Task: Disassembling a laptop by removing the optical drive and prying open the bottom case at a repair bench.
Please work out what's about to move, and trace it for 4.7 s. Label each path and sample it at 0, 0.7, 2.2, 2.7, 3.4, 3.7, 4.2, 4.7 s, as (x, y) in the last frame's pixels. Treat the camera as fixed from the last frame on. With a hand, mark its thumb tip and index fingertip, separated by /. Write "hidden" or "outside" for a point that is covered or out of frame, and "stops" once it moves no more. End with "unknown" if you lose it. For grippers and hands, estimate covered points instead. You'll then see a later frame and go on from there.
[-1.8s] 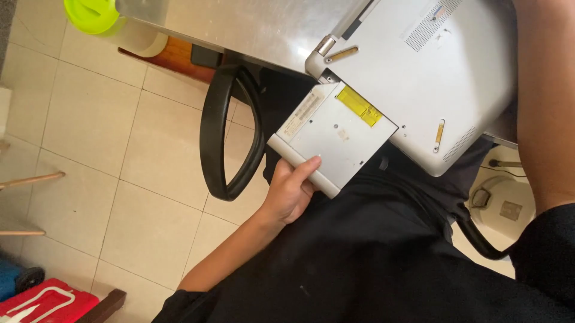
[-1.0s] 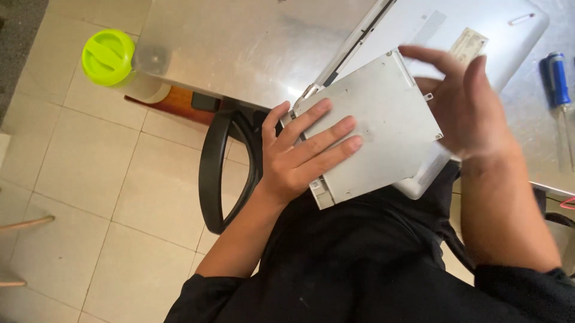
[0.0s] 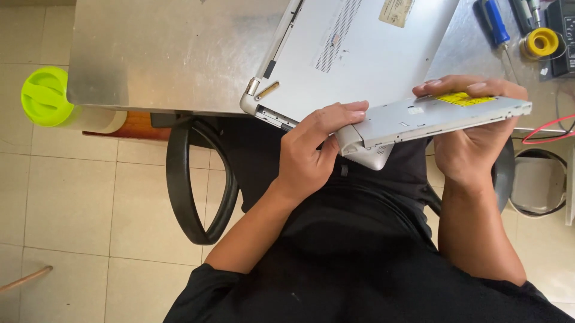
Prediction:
silver optical drive with yellow label: (433, 118) (386, 102) (414, 104) (377, 90) (374, 86) (373, 85) (364, 84) (178, 23)
left hand: (339, 125)/(361, 115) (349, 127)/(351, 108) (357, 133)/(352, 105) (343, 111)/(342, 89) (350, 114)/(340, 97) (344, 109)/(333, 89) (334, 102)/(317, 81) (150, 34)/(107, 11)
right hand: (447, 116)/(473, 92) (430, 99)/(437, 68) (472, 100)/(441, 117) (447, 95)/(471, 64) (423, 96)/(427, 87) (416, 101)/(424, 104) (407, 97)/(412, 93) (435, 64)/(436, 58)

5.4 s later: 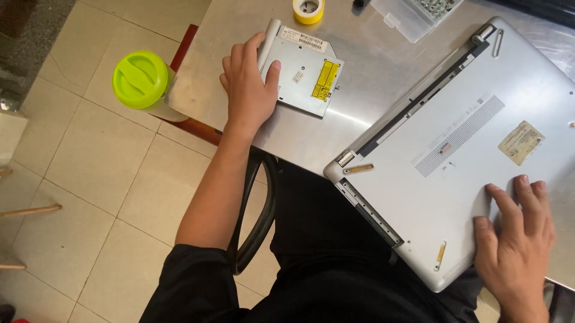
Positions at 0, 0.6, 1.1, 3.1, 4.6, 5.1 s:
silver optical drive with yellow label: (299, 70) (317, 74) (308, 65) (301, 60) stops
silver laptop: (472, 148) (498, 158) (495, 154) (463, 178) (535, 258) (452, 247)
left hand: (274, 63)/(263, 35) (291, 69)/(295, 60) (300, 68)/(301, 57) (367, 244)/(339, 194) (375, 250)/(343, 189) (321, 191)/(321, 185)
right hand: (480, 219)/(492, 189) (482, 224)/(501, 201) (483, 218)/(506, 198) outside outside outside

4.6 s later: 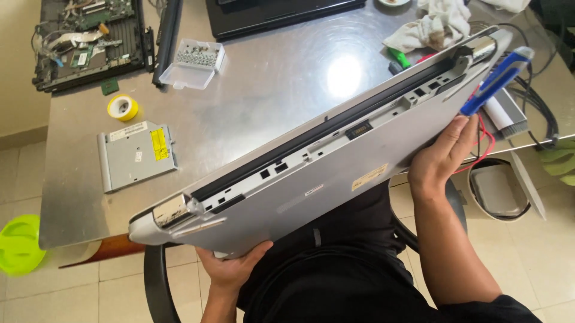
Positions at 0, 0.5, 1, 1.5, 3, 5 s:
silver laptop: (328, 170) (315, 200) (331, 201) (339, 203) (355, 182) (341, 168)
blue-handled screwdriver: (485, 94) (496, 104) outside outside (561, 117) hidden
left hand: (265, 244)/(213, 219) (225, 232)/(231, 227) (259, 249)/(253, 236) (260, 244)/(255, 236) (257, 241)/(216, 236) (211, 208)/(181, 134)
right hand: (466, 120)/(451, 113) (467, 129)/(442, 141) outside/(567, 90) (544, 114)/(574, 85) (539, 83)/(504, 50) (397, 84)/(399, 96)

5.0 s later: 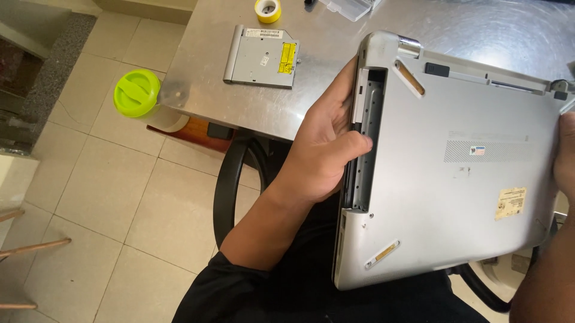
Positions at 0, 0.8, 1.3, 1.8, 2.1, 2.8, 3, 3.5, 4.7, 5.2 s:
silver laptop: (467, 170) (449, 142) (439, 135) (442, 120) (442, 116) (447, 106) (446, 100) (432, 99) (430, 98) (453, 111)
blue-handled screwdriver: hidden hidden (550, 129) (546, 118) (545, 117) (537, 120) (533, 121) (390, 95) (452, 63) outside
left hand: (372, 138)/(377, 51) (364, 81)/(361, 45) (359, 80)/(341, 50) (368, 80)/(344, 43) (366, 82)/(349, 41) (347, 113)/(334, 69) (342, 114)/(328, 74) (351, 166)/(339, 91) (344, 168)/(337, 94) (356, 173)/(355, 108)

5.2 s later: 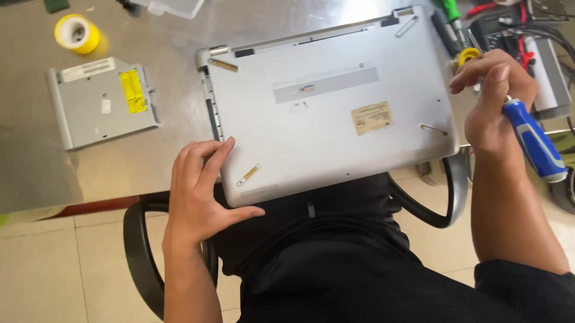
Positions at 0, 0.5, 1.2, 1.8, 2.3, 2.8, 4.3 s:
silver laptop: (331, 106) (341, 107) (364, 108) (372, 94) (338, 102) (330, 104) (306, 80)
blue-handled screwdriver: (523, 121) (483, 177) (514, 163) (515, 157) (470, 161) (433, 152) (351, 79)
left hand: (266, 207)/(231, 141) (272, 199)/(232, 144) (263, 189)/(196, 127) (272, 191)/(197, 126) (283, 210)/(231, 174) (283, 221)/(228, 190) (221, 141)/(152, 109)
right hand: (495, 69)/(458, 87) (431, 164)/(470, 137) (475, 138)/(527, 127) (496, 116)/(521, 93) (458, 120)/(464, 134) (429, 119)/(440, 122) (352, 48)/(345, 24)

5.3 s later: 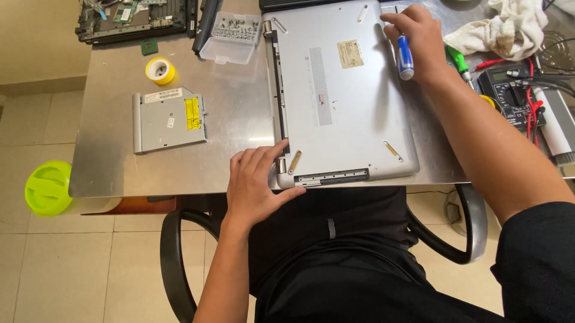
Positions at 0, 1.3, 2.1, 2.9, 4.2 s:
silver laptop: (341, 92) (342, 118) (342, 116) (339, 106) (343, 121)
blue-handled screwdriver: (403, 49) (407, 99) stops
left hand: (305, 190)/(287, 143) (305, 186)/(277, 141) (306, 187)/(287, 149) (310, 194)/(287, 156) (280, 161)/(272, 140)
right hand: (390, 25)/(383, 15) (396, 120)/(405, 97) (370, 182)/(400, 112) (384, 190)/(388, 141) (385, 177)/(384, 143)

